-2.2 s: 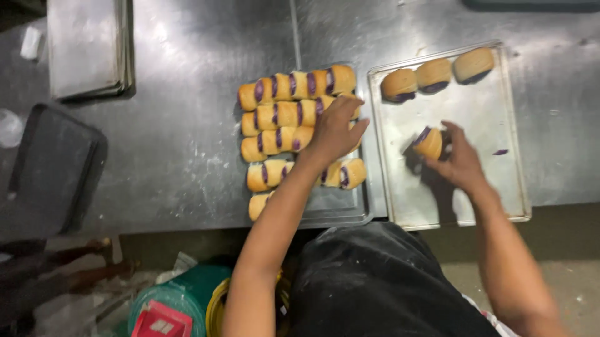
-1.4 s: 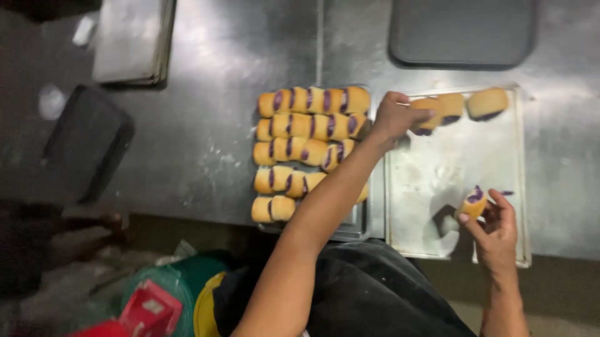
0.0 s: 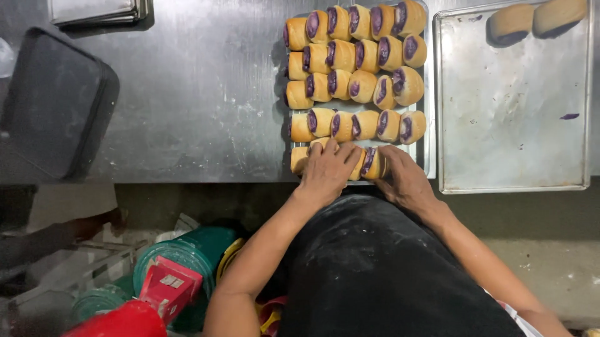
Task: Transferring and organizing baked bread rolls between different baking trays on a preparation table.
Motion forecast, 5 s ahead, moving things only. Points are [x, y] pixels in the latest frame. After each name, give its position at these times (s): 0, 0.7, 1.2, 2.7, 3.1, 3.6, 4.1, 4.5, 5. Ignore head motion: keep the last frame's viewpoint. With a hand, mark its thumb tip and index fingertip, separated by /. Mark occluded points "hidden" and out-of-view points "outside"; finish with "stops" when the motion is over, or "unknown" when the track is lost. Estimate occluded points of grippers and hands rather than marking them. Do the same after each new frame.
purple-filled bread roll: [372, 164] [381, 168] [381, 168] hidden hidden [376, 171] [381, 170] [387, 171] [391, 169]
left hand: [347, 178]/[357, 149] [351, 173]/[346, 153] [349, 179]/[360, 154] [293, 181]/[283, 158] [291, 180]/[282, 162] [318, 184]/[312, 162] [340, 189]/[342, 162] [340, 182]/[355, 157] [340, 177]/[355, 153]
right hand: [377, 181]/[382, 148] [453, 130]/[471, 101] [502, 45]/[531, 25] [353, 179]/[343, 161] [346, 179]/[343, 156] [381, 189]/[382, 158] [380, 187]/[381, 157] [395, 183]/[384, 163] [391, 188]/[382, 170]

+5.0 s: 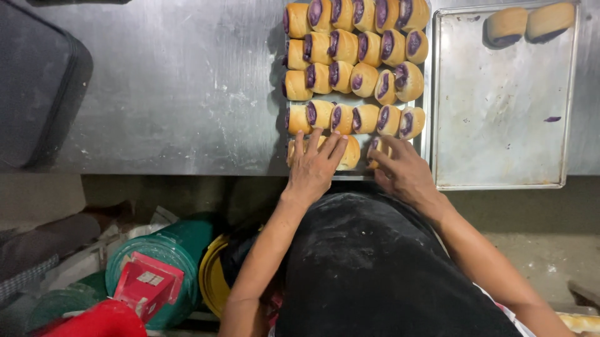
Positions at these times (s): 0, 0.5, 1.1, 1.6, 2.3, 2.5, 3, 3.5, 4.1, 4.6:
purple-filled bread roll: [378, 152] [369, 155] [389, 147] stops
purple-filled bread roll: [505, 27] [505, 27] [505, 27] [505, 27] [505, 27] [505, 27] [518, 15] [531, 43] [440, 157] [436, 151]
purple-filled bread roll: [550, 22] [550, 22] [543, 22] [561, 41] [407, 149] [413, 148] stops
left hand: [327, 161]/[343, 135] [333, 165]/[345, 136] [331, 172]/[319, 147] [319, 174]/[304, 154] [306, 174]/[294, 155] [308, 180]/[296, 162] [310, 193]/[294, 180] [311, 190]/[294, 177] [304, 179]/[292, 162] [300, 182]/[289, 167]
right hand: [377, 172]/[369, 153] [380, 170]/[383, 141] [528, 43]/[536, 3] [542, 57]/[572, 37] [414, 160]/[415, 148] [447, 145]/[451, 133] [511, 24]/[555, 2] [527, 47]/[539, 25] [442, 162]/[450, 151] [435, 173]/[448, 137]

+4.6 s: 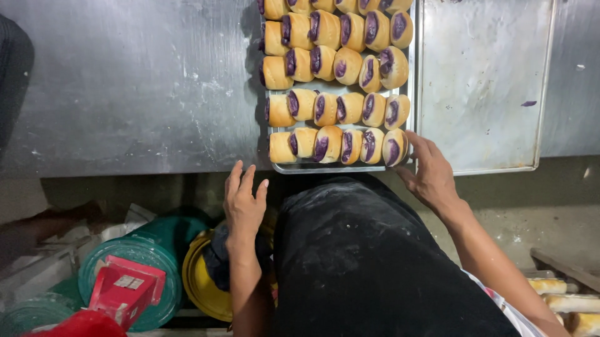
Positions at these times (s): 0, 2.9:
purple-filled bread roll: [395, 148] [427, 106]
left hand: [264, 182]/[252, 167] [166, 101]/[116, 73]
right hand: [397, 169]/[407, 133] outside

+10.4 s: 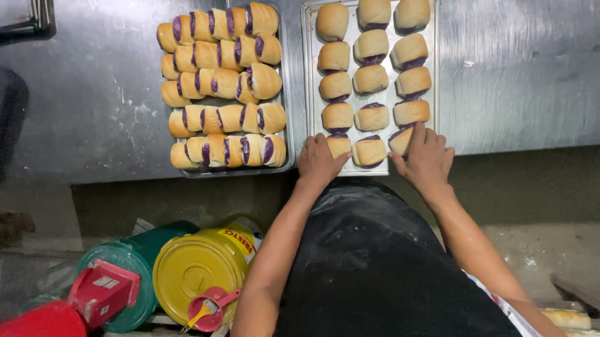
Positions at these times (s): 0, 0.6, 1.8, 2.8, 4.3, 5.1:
purple-filled bread roll: [337, 146] [340, 156] [170, 46] [171, 40] stops
purple-filled bread roll: [403, 140] [422, 138] [440, 155] [181, 28] [189, 32] [189, 32]
purple-filled bread roll: [337, 116] [337, 116] [337, 116] [337, 116] [337, 116] [360, 116]
left hand: [350, 156]/[323, 141] [347, 170]/[332, 145] [178, 62]/[166, 28] [159, 118]/[143, 97] [152, 61]/[131, 37] [341, 127]/[357, 102]
right hand: [392, 157]/[420, 126] [404, 156]/[434, 127] [450, 167]/[457, 133] [195, 54]/[188, 6] [300, 40]/[309, 7] [393, 127]/[376, 98]

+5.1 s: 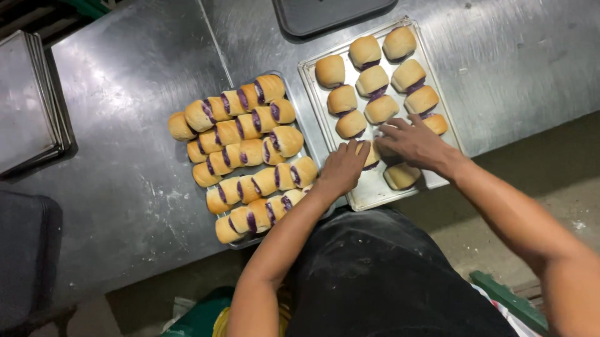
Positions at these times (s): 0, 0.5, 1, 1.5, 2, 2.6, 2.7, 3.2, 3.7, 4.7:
purple-filled bread roll: [181, 126] [181, 126] [181, 126] [181, 126] [181, 126] hidden hidden hidden [188, 126] [171, 112]
purple-filled bread roll: [199, 115] [199, 115] [199, 115] [199, 115] [199, 115] [199, 115] [199, 115] [217, 114] [206, 109] [206, 109]
purple-filled bread roll: [368, 154] [370, 155] [368, 151] [240, 100] [236, 108] [230, 108] [230, 108] [233, 109] [229, 99] [229, 99]
purple-filled bread roll: [386, 147] [394, 145] [404, 147] [326, 103] [251, 100] stops
left hand: [354, 167]/[363, 143] [372, 156]/[345, 144] [371, 159]/[354, 143] [242, 102]/[223, 97] [236, 124]/[230, 89] [201, 116]/[183, 79] [197, 124]/[183, 84] [216, 127]/[215, 97] [198, 143]/[186, 104] [286, 149]/[275, 118]
right hand: [401, 157]/[379, 136] [409, 155]/[386, 135] [414, 156]/[406, 137] [323, 112]/[332, 90] [257, 101]/[249, 80] [259, 114]/[240, 78] [261, 116]/[235, 82] [249, 120]/[230, 94] [276, 148]/[270, 120] [416, 178]/[434, 152]

